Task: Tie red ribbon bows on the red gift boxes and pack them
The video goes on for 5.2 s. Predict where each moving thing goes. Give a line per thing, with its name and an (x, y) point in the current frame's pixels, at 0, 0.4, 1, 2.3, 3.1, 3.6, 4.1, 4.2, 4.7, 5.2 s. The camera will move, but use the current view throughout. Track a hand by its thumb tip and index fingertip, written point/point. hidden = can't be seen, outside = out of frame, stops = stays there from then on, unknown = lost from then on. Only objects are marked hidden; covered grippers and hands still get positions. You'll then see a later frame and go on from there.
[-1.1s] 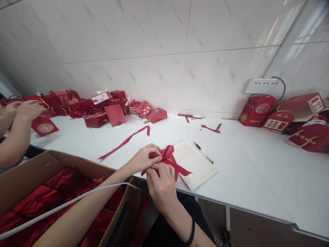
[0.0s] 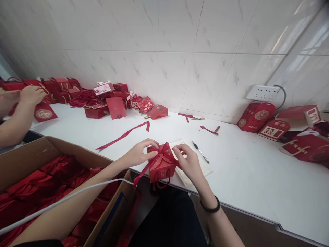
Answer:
left hand: (157, 153)/(159, 151) (154, 151)/(153, 153) (155, 152)/(154, 153) (151, 152)/(153, 152) (149, 151)/(151, 150) (150, 156)/(152, 154) (151, 156)/(150, 159) (151, 154)/(150, 157) (153, 150)/(150, 155) (152, 153)/(150, 155)
right hand: (175, 150)/(172, 153) (165, 148)/(165, 152) (164, 145)/(167, 151) (166, 148)/(168, 146) (170, 150)/(167, 148) (171, 150)/(167, 147) (170, 150)/(167, 151) stops

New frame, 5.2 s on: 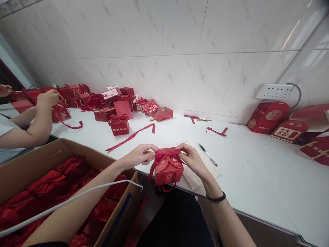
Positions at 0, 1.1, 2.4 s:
left hand: (159, 154)/(157, 156) (159, 153)/(151, 159) (167, 155)/(165, 157)
right hand: (177, 152)/(175, 153) (176, 150)/(184, 160) (177, 165)/(185, 177)

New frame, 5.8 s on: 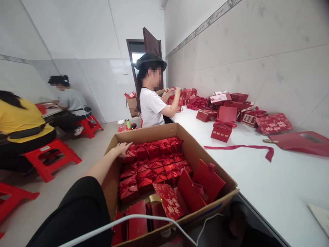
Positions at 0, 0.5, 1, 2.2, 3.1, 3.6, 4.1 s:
lined paper notebook: (321, 217) (321, 217) (321, 217) outside outside outside outside

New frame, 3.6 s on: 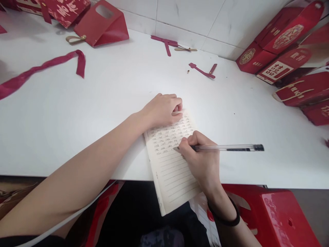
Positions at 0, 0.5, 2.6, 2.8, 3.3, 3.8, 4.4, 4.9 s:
red gift box with bow and gold lettering: outside outside outside outside outside outside (98, 141) (95, 140)
clear pen with black cap: (220, 148) (218, 147) hidden hidden hidden hidden (180, 164) (106, 124)
lined paper notebook: (173, 161) (173, 159) (177, 180) stops
left hand: (180, 113)/(178, 114) (180, 113)/(178, 113) (167, 92)/(173, 98) (147, 93)/(152, 96) outside outside (64, 181)/(64, 118) (53, 140)/(55, 141)

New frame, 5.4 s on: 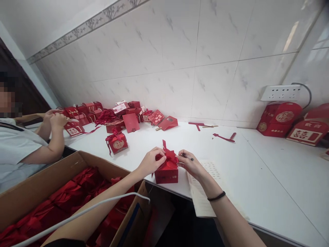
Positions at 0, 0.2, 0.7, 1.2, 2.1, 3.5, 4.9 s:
red gift box with bow and gold lettering: (167, 169) (168, 173) (167, 174) (167, 170) (166, 165) (166, 170) (78, 168)
clear pen with black cap: (187, 157) (189, 169) (188, 181) (196, 186) (157, 181) (186, 160) hidden
left hand: (165, 157)/(165, 160) (166, 160)/(166, 162) (166, 161)/(165, 163) (164, 155)/(165, 158) (162, 156)/(162, 159) (158, 176)/(156, 187) (54, 165)/(81, 164)
right hand: (175, 157)/(179, 158) (176, 161)/(183, 165) (179, 171)/(185, 175) (183, 172)/(189, 176) (156, 170)/(153, 171) (174, 154)/(177, 154) unknown

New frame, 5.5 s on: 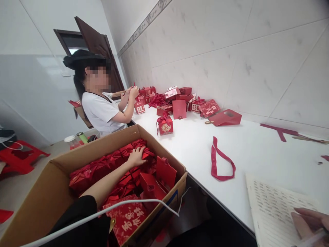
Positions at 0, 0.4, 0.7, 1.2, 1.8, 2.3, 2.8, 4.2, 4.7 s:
red gift box with bow and gold emblem: (165, 125) (165, 125) (165, 125) (165, 125) (165, 125) (165, 125) (165, 125) (223, 158) (217, 160)
clear pen with black cap: hidden hidden (301, 229) (294, 230) outside (248, 177) (210, 149) (284, 181) hidden
long loose red ribbon: (222, 163) (222, 163) (222, 163) (236, 188) (274, 206) (316, 122) (301, 133) stops
left hand: (146, 160)/(145, 147) (148, 157)/(146, 146) (165, 134)/(164, 136) (254, 215)/(252, 217) (214, 144)/(211, 149) (211, 156)/(212, 149) (210, 153)/(210, 147) (219, 139)/(219, 131) unknown

